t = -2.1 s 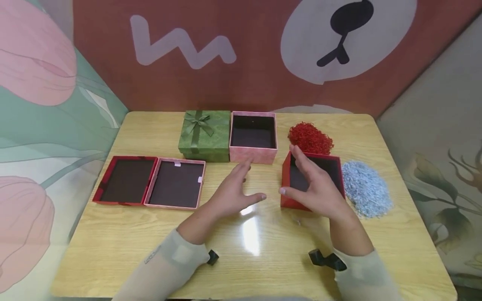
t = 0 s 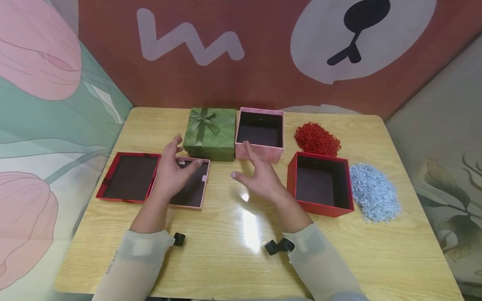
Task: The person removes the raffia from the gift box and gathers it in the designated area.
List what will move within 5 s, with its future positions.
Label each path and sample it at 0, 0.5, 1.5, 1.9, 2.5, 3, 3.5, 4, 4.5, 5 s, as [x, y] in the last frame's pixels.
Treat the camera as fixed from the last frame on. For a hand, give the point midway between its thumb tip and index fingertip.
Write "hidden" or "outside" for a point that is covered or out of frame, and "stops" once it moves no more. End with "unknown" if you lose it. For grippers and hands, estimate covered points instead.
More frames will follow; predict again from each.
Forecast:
green box lid with bow: [210, 130] [210, 130] [206, 125] [204, 125] [203, 121] [207, 121] [211, 127] [215, 136] [217, 144] [223, 156]
green gift box base: [211, 156] [211, 156] [210, 151] [208, 151] [207, 149] [210, 151] [214, 158] [218, 168] [221, 177] [226, 190]
left hand: [192, 147] [191, 146] [193, 140] [187, 137] [186, 134] [187, 136] [189, 141] [193, 151] [195, 161] [199, 172]
right hand: [241, 156] [238, 154] [227, 145] [225, 143] [224, 143] [230, 146] [236, 154] [241, 165] [245, 176] [251, 192]

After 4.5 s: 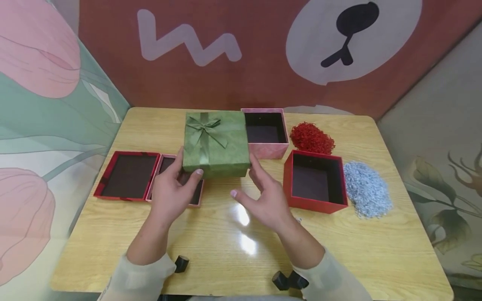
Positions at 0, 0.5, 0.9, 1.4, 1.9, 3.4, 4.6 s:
green box lid with bow: [216, 140] [222, 151] [226, 163] [234, 174] [243, 182] [249, 174] [250, 169]
green gift box base: [219, 173] [225, 185] [228, 198] [236, 208] [244, 216] [249, 201] [253, 176]
left hand: [194, 158] [198, 169] [202, 182] [210, 191] [220, 199] [227, 190] [227, 186]
right hand: [243, 172] [249, 187] [253, 200] [262, 212] [271, 218] [272, 193] [275, 189]

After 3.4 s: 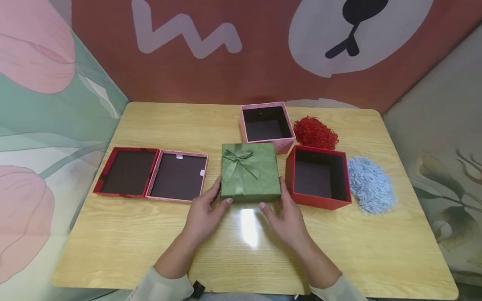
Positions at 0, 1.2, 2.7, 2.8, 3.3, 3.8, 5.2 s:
green box lid with bow: [250, 171] [251, 166] [210, 159] [203, 161] [165, 170] [151, 170] [138, 223]
green gift box base: [250, 200] [250, 173] stops
left hand: [227, 187] [227, 184] [178, 180] [169, 183] [138, 189] [116, 190] [103, 212]
right hand: [274, 190] [276, 186] [243, 178] [237, 180] [212, 191] [192, 195] [159, 249]

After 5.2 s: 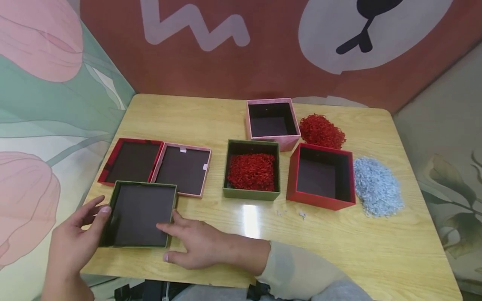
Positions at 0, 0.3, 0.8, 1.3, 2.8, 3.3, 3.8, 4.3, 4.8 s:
green box lid with bow: [140, 215] [139, 220] [136, 224] stops
clump of red raffia: [252, 171] [252, 171] [252, 171] [252, 171] [252, 171] [252, 171] [252, 171] [238, 169] [235, 170]
left hand: [107, 203] [108, 210] [106, 210] [108, 208] [202, 186] [224, 180] [234, 172] stops
right hand: [160, 241] [157, 249] [154, 254] [158, 246] [214, 200] [239, 172] [246, 163] [243, 163] [240, 170]

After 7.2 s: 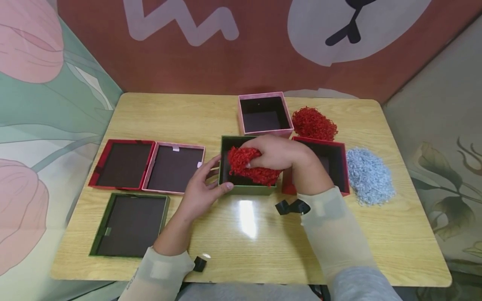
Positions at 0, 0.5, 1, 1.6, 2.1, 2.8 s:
clump of red raffia: [252, 166] [263, 166] [276, 173] [305, 192] [324, 214] [348, 228]
right hand: [244, 162] [255, 161] [270, 168] [298, 187] [315, 207] [339, 219]

